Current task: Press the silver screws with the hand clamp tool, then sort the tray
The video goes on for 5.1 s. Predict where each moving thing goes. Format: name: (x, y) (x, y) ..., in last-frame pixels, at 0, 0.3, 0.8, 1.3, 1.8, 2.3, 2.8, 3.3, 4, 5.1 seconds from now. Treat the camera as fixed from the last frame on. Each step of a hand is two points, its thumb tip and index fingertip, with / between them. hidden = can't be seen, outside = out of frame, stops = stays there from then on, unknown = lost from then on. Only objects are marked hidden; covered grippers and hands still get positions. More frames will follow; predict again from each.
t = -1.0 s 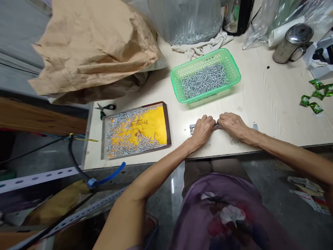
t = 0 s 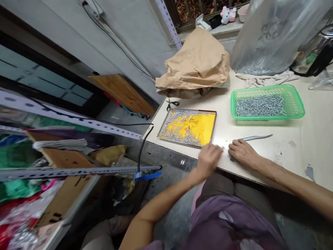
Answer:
silver hand clamp tool: (243, 146) (245, 153) (244, 151) (246, 154) (245, 154) (244, 157) stops
silver screw: hidden hidden hidden (236, 156) (235, 158) (235, 162) (235, 163) (235, 163) (234, 162) (235, 165)
left hand: (221, 153)/(224, 150) (199, 134)/(198, 137) (200, 134)/(201, 134) (237, 156)/(233, 157) (237, 159)/(233, 161) (234, 164)/(229, 167) (237, 165)/(233, 167) (238, 166)/(232, 167) (236, 162)/(232, 164) (239, 166)/(233, 169)
right hand: (231, 151)/(231, 156) (239, 121)/(235, 120) (254, 161)/(249, 159) (258, 162)/(251, 161) (257, 162)/(250, 161) (256, 162)/(251, 163) (257, 162)/(251, 161) (257, 163)/(252, 163) (257, 161)/(251, 162) (253, 166)/(252, 139)

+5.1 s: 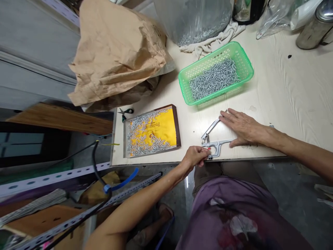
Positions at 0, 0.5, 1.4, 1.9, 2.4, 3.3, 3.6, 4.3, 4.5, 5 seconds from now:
silver hand clamp tool: (215, 140) (214, 141) (223, 133) (213, 135) (210, 135) (208, 135) (211, 134) stops
silver screw: hidden hidden hidden hidden hidden hidden hidden (197, 138) (203, 141) (205, 143)
left hand: (213, 151)/(208, 156) (209, 150)/(207, 158) (222, 134)/(221, 134) (232, 146)/(234, 136) (213, 163)/(219, 157) (158, 135)/(163, 135) (190, 140)/(192, 142) (196, 140)/(196, 141) (205, 140)/(202, 143) (206, 143)/(203, 146)
right hand: (227, 144)/(217, 118) (225, 140)/(223, 126) (228, 132)/(228, 134) (228, 116)/(227, 116) (204, 145)/(206, 145) (215, 135)/(213, 132) (223, 138)/(222, 138) (225, 139)/(225, 139) stops

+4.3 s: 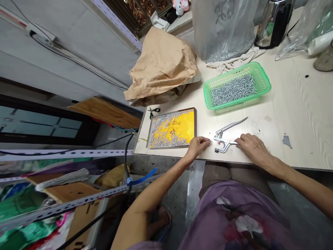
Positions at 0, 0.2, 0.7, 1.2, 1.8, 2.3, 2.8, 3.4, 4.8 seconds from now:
silver hand clamp tool: (225, 140) (225, 139) (226, 139) (225, 140) (225, 140) (232, 138) (233, 138) (223, 137) (224, 137)
silver screw: (211, 140) (217, 143) (218, 145) (218, 148) (217, 146) hidden hidden hidden hidden
left hand: (210, 142)/(210, 143) (219, 142)/(215, 144) (219, 145)/(216, 148) (219, 148)/(216, 150) (216, 144)/(214, 147) (232, 145)/(233, 129) (234, 139)/(231, 135) (235, 146)/(238, 145) (214, 140)/(213, 143)
right hand: (238, 143)/(238, 144) (238, 143)/(237, 144) (239, 143)/(237, 144) (234, 148)/(231, 127) (235, 142)/(234, 131) (238, 145)/(234, 132) (238, 135)/(237, 137) (241, 124)/(240, 124) (238, 143)/(236, 145)

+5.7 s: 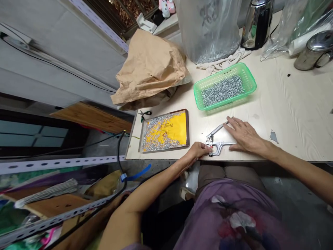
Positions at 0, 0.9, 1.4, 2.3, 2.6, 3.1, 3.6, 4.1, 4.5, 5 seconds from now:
silver hand clamp tool: (218, 142) (224, 138) (225, 139) (217, 139) (216, 143) (211, 145) (214, 144) (218, 141) (218, 142) (218, 144)
left hand: (216, 150)/(208, 153) (225, 145)/(224, 131) (225, 143)/(225, 141) (244, 161)/(242, 147) (246, 163)/(245, 148) (163, 133)/(168, 132) (164, 132)/(166, 135) (213, 147)/(211, 150) (214, 149)/(211, 153) (214, 154)/(209, 157)
right hand: (228, 146)/(223, 127) (229, 142)/(227, 132) (228, 141)/(229, 141) (212, 149)/(212, 150) (192, 134)/(191, 136) (214, 110)/(213, 110) (226, 148)/(224, 145) (233, 145)/(229, 147) (234, 145)/(228, 146) (230, 150)/(226, 130)

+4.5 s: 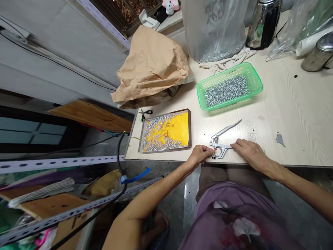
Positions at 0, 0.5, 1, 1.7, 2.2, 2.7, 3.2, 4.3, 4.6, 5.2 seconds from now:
silver hand clamp tool: (222, 143) (221, 146) (221, 146) (230, 142) (231, 140) (220, 143) (219, 142) (196, 145) stops
left hand: (218, 150)/(214, 154) (218, 156)/(212, 159) (217, 155)/(213, 159) (230, 149)/(230, 134) (231, 142)/(229, 141) (241, 155)/(241, 144) (246, 158)/(244, 146) (154, 120)/(157, 117) (152, 126)/(157, 125) (159, 134)/(161, 128)
right hand: (238, 147)/(232, 148) (234, 152)/(230, 131) (232, 148)/(229, 131) (234, 148)/(232, 135) (231, 142)/(235, 141) (236, 126)/(233, 125) (213, 149)/(216, 151) (162, 118)/(162, 121) (160, 119)/(160, 121) (168, 120)/(169, 124)

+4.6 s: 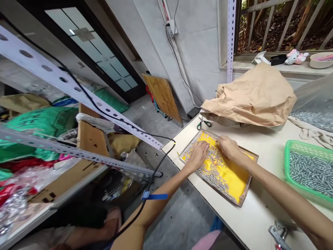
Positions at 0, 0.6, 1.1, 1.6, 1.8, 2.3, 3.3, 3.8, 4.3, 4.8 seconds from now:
left hand: (208, 145)/(209, 145) (206, 156)/(210, 150) (214, 156)/(217, 156) (216, 158)/(214, 160) (215, 159)/(216, 160) (216, 156)/(215, 156) (213, 169)/(215, 170) (214, 162)/(215, 161) (208, 159)/(210, 161) (202, 154)/(204, 149)
right hand: (219, 144)/(215, 144) (226, 152)/(222, 153) (229, 155)/(227, 156) (227, 160)/(224, 160) (217, 158)/(218, 160) (230, 156)/(223, 154) (231, 161)/(228, 161) (231, 168)/(228, 169) (224, 174)/(222, 175) (217, 171)/(217, 173)

